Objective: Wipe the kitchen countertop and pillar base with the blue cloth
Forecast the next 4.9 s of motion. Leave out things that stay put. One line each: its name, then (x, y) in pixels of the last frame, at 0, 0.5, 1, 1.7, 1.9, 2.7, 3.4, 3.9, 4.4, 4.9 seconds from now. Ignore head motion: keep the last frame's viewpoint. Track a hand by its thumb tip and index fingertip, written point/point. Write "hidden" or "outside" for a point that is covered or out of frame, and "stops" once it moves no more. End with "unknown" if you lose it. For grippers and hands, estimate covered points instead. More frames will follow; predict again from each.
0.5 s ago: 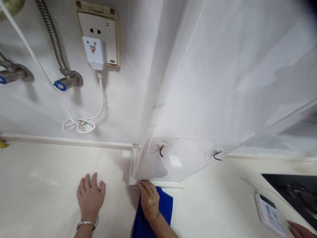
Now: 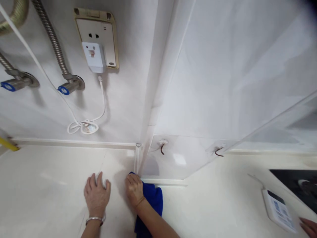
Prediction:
blue cloth: (150, 205) (151, 221) (157, 219) (162, 211) (152, 202) (191, 236) outside outside outside outside
left hand: (106, 181)/(100, 173) (105, 182)/(100, 174) (106, 182)/(100, 174) (107, 182)/(101, 173) (106, 182)/(100, 174) (106, 181)/(100, 173) (100, 188)/(102, 180) outside outside outside/(150, 237)
right hand: (128, 180)/(124, 183) (151, 189)/(144, 188) (156, 189)/(151, 188) (140, 190)/(135, 187) (128, 187)/(122, 189) (167, 216)/(168, 202) outside outside outside outside/(199, 230)

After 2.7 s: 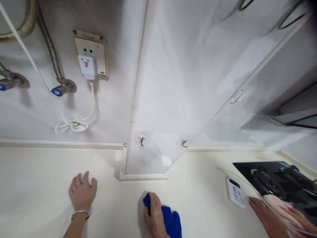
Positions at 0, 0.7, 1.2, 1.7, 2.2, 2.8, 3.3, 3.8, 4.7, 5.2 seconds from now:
blue cloth: (168, 219) outside outside outside outside (145, 237) outside outside (143, 201) (141, 201)
left hand: (93, 180)/(87, 172) (87, 186)/(89, 179) outside outside (132, 231)/(133, 224) outside outside (133, 216)/(134, 214) (123, 176)/(124, 175) (121, 174)/(122, 173)
right hand: (149, 206)/(150, 193) (188, 231)/(188, 224) outside outside (177, 221)/(174, 213) (172, 226)/(171, 213) (173, 225)/(171, 212) (175, 218)/(171, 216) (160, 175)/(159, 177) (161, 173)/(161, 177)

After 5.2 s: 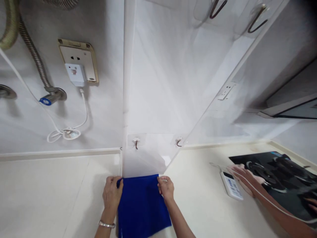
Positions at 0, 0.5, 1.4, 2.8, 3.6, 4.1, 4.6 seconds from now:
blue cloth: (142, 206) (140, 203) (149, 202) (136, 208) (151, 205) (151, 205) (147, 204)
left hand: (120, 180)/(121, 178) (126, 194)/(128, 184) (136, 191)/(142, 178) (121, 188)/(118, 183) (99, 182)/(95, 176) (99, 185)/(93, 178) (100, 186)/(94, 178)
right hand: (160, 175)/(161, 179) (155, 194)/(152, 180) (164, 191)/(161, 176) (144, 198)/(141, 180) (162, 193)/(162, 175) (137, 198)/(138, 181) (129, 200)/(128, 183)

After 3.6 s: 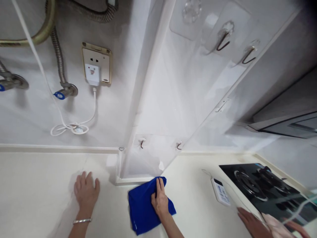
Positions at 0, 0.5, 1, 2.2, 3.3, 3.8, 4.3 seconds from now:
blue cloth: (146, 206) (148, 207) (144, 206) (169, 204) (152, 206) (145, 205) (161, 207)
right hand: (157, 194)/(158, 177) (132, 198)/(134, 181) (125, 200)/(125, 183) (157, 192)/(155, 179) (126, 198)/(128, 181) (119, 202)/(119, 183) (153, 197)/(152, 181)

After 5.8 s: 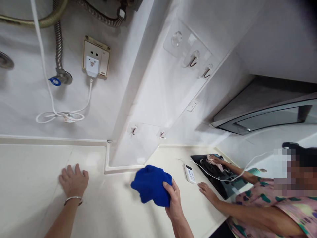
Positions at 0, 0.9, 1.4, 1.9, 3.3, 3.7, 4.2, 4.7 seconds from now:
blue cloth: (152, 184) (134, 208) (134, 207) (128, 217) (135, 208) (129, 210) (137, 208) (102, 197)
left hand: (84, 172)/(78, 164) (97, 202)/(98, 200) (131, 230)/(126, 220) outside (133, 200)/(134, 195) (117, 189)/(116, 186) (132, 187)/(129, 187) (101, 173)/(87, 171)
right hand: (164, 181)/(162, 177) (164, 193)/(161, 190) (162, 190)/(159, 186) stops

